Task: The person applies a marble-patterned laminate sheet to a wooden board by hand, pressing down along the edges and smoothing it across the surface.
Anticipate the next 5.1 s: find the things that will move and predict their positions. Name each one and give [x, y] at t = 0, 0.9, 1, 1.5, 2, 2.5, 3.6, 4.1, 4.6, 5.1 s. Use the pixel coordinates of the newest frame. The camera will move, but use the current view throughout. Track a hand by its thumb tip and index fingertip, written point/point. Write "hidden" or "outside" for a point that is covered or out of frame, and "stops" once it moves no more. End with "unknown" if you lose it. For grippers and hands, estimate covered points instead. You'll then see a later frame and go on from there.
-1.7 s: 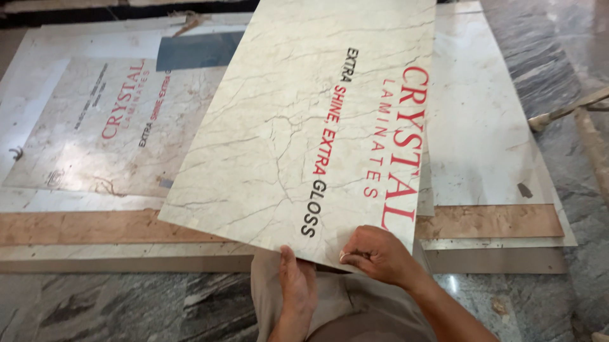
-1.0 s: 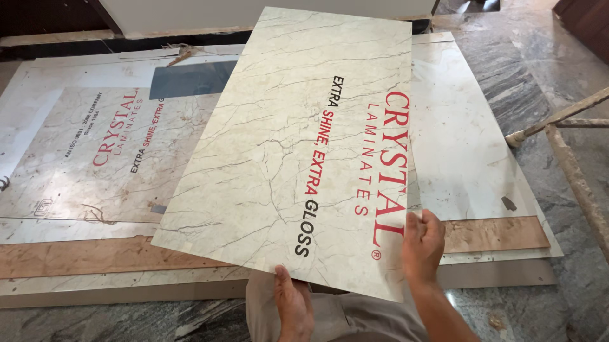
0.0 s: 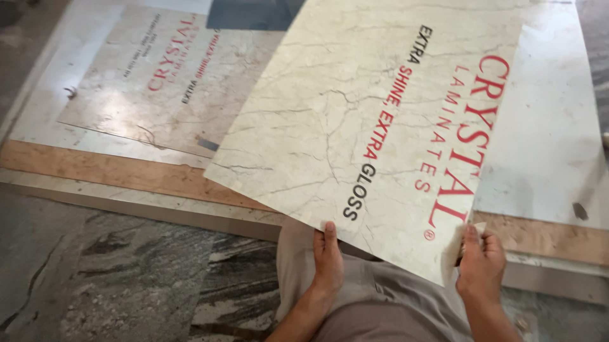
marble-patterned laminated board: [381, 87] [372, 97] [380, 90] [384, 90] [386, 90] [378, 87] stops
crumpled wad of masking tape: [475, 233] [460, 285] [461, 288] [423, 248] [372, 235] [368, 238] stops
left hand: [327, 225]/[335, 211] [325, 225]/[334, 214] [327, 226]/[337, 215] [328, 225]/[332, 213] [329, 225]/[337, 220] [324, 226]/[338, 220] [324, 228]/[340, 240] [322, 227]/[341, 239] [327, 229]/[342, 230] [329, 232]/[339, 240]
right hand: [472, 227]/[467, 232] [470, 275]/[461, 276] [468, 275]/[460, 278] [411, 243]/[418, 241] [365, 238]/[373, 233] [363, 240]/[372, 234] stops

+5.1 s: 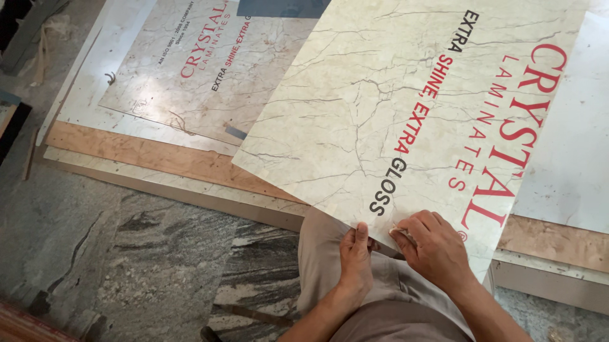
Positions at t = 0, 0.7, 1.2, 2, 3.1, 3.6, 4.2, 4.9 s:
left hand: [359, 226]/[370, 234] [362, 226]/[371, 232] [367, 232]/[372, 233] [366, 237]/[370, 237] [359, 235]/[367, 226] [360, 232]/[370, 226] [360, 232]/[373, 234] [349, 221]/[361, 216]

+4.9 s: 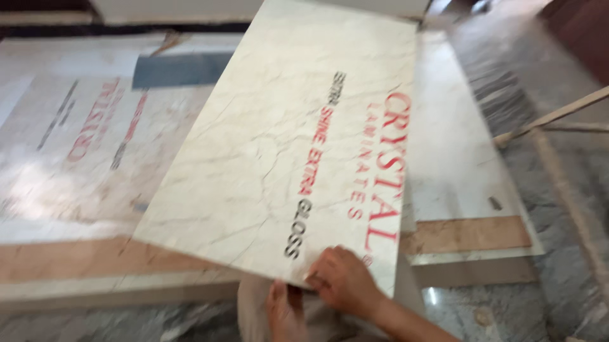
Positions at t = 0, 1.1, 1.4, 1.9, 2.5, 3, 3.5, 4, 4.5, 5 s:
crumpled wad of masking tape: [313, 276] [315, 285] [319, 282] [325, 277] [328, 279] stops
left hand: [277, 277]/[288, 270] [290, 261]/[295, 258] [292, 278]/[297, 273] [299, 280]/[304, 262] [301, 285]/[306, 268] [303, 289]/[304, 272] [304, 292]/[305, 270] [300, 291]/[305, 282] [303, 281]/[307, 269] [294, 293]/[298, 300]
right hand: [310, 281]/[316, 277] [309, 290]/[321, 284] [318, 285]/[319, 281] [316, 280]/[324, 272] [321, 281]/[328, 273] stops

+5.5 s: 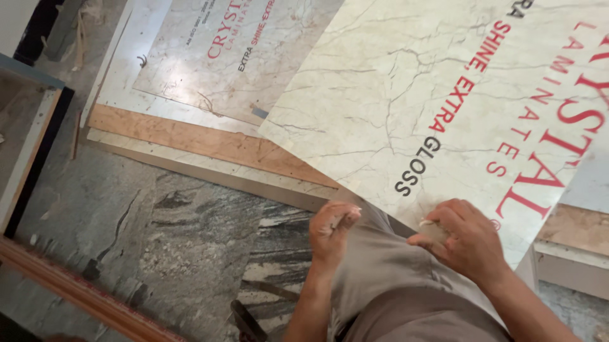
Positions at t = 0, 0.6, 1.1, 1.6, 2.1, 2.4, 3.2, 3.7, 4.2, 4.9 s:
marble-patterned laminated board: [468, 40] [470, 23] [477, 29] [469, 49] [444, 50] [440, 45] [444, 46] [443, 50] [448, 45] [449, 48]
crumpled wad of masking tape: [430, 226] [425, 221] [451, 206] [597, 172] [510, 208] [506, 202] [514, 205] [519, 217] hidden hidden
left hand: [358, 215]/[356, 212] [414, 229]/[414, 221] [301, 99]/[274, 102] [334, 168]/[322, 173] [355, 192]/[345, 195] [354, 189]/[345, 192] [355, 189]/[347, 190] stops
right hand: [409, 241]/[431, 219] [424, 228]/[431, 221] [434, 200]/[448, 203] [576, 160]/[598, 172] [492, 204]/[493, 198] [490, 200]/[490, 197] [492, 203]/[497, 193] [485, 218]/[495, 191] [478, 211]/[483, 209] [451, 224]/[449, 218]

